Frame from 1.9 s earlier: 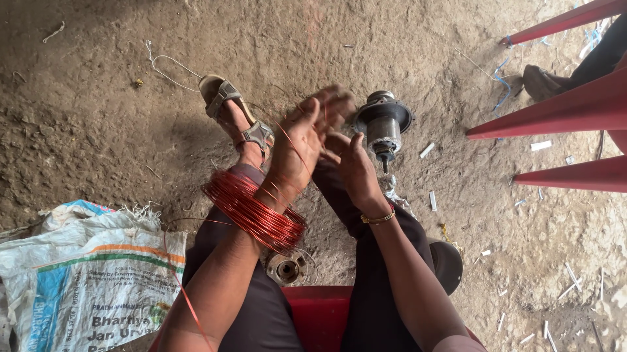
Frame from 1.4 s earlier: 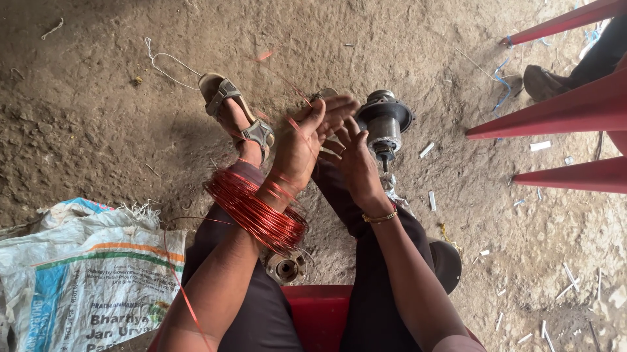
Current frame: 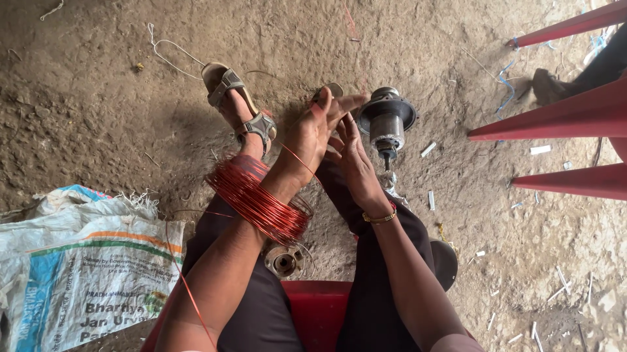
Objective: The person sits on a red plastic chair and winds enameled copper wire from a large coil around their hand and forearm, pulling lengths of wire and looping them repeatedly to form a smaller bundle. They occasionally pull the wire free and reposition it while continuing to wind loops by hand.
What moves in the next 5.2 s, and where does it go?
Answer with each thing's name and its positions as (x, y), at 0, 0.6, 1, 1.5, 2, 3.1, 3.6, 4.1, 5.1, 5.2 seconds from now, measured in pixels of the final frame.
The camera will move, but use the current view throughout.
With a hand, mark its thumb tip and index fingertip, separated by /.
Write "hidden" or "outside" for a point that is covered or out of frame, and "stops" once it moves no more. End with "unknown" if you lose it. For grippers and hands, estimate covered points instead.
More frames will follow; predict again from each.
left hand: (321, 90)/(361, 96) (310, 89)/(349, 88) (313, 88)/(351, 88) (311, 86)/(354, 93) (314, 88)/(361, 96) (313, 88)/(368, 93) (317, 86)/(370, 96) (313, 84)/(367, 98) stops
right hand: (353, 138)/(344, 110) (350, 139)/(335, 118) (357, 131)/(330, 121) (361, 131)/(328, 118) (357, 136)/(330, 118) (361, 135)/(340, 115) (355, 135)/(333, 123) (354, 137)/(331, 134) (347, 140)/(325, 145) (347, 141)/(324, 144)

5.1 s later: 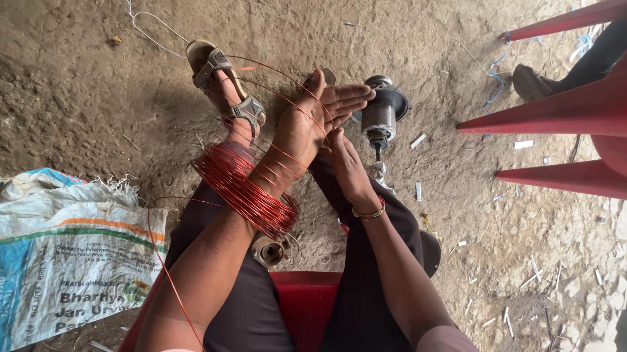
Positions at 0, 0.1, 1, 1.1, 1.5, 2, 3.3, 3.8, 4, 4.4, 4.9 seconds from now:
left hand: (311, 74)/(364, 91) (310, 73)/(363, 90) (306, 67)/(357, 75) (306, 68)/(356, 75) (306, 68)/(357, 78) (300, 67)/(353, 75) (295, 65)/(350, 66) (296, 67)/(361, 76) (289, 65)/(359, 74) (276, 67)/(368, 82) (289, 68)/(360, 106)
right hand: (342, 132)/(319, 136) (342, 133)/(318, 135) (346, 129)/(329, 114) (344, 130)/(327, 116) (342, 132)/(321, 122) (343, 130)/(322, 123) (343, 131)/(320, 115) (355, 118)/(311, 126) (366, 120)/(319, 123) (380, 119)/(331, 109) (369, 125)/(337, 109)

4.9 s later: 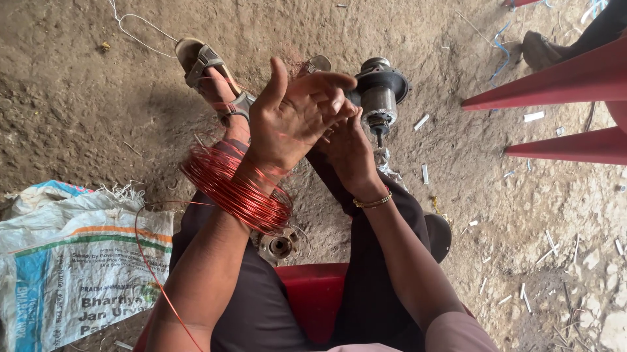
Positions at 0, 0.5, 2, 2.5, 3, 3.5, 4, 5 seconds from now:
left hand: (266, 58)/(344, 90) (267, 56)/(350, 73) (275, 61)/(351, 57) (279, 59)/(353, 57) (278, 60)/(350, 55) (278, 62)/(352, 59) (279, 61)/(356, 63) (278, 59)/(344, 56)
right hand: (360, 109)/(326, 95) (360, 108)/(317, 101) (356, 111)/(317, 99) (357, 110)/(319, 100) (358, 112)/(319, 101) (359, 111)/(319, 103) (357, 110)/(316, 105) (358, 112)/(320, 96)

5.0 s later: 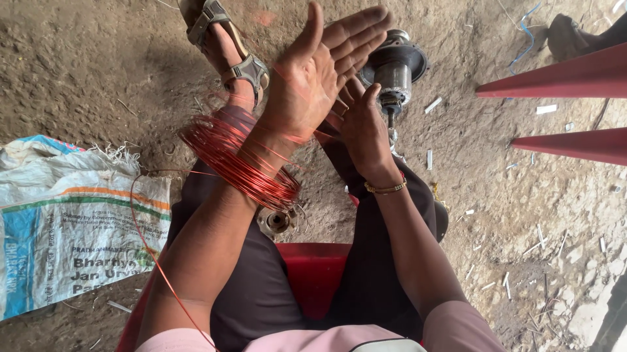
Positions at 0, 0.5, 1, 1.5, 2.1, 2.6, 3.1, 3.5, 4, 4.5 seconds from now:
left hand: (303, 15)/(374, 21) (304, 9)/(376, 8) (305, 12)/(375, 13) (305, 21)/(375, 21) (313, 22)/(389, 40) (313, 16)/(392, 28) (303, 14)/(384, 30) (303, 8)/(377, 14) (307, 9)/(382, 16) (303, 7)/(377, 11)

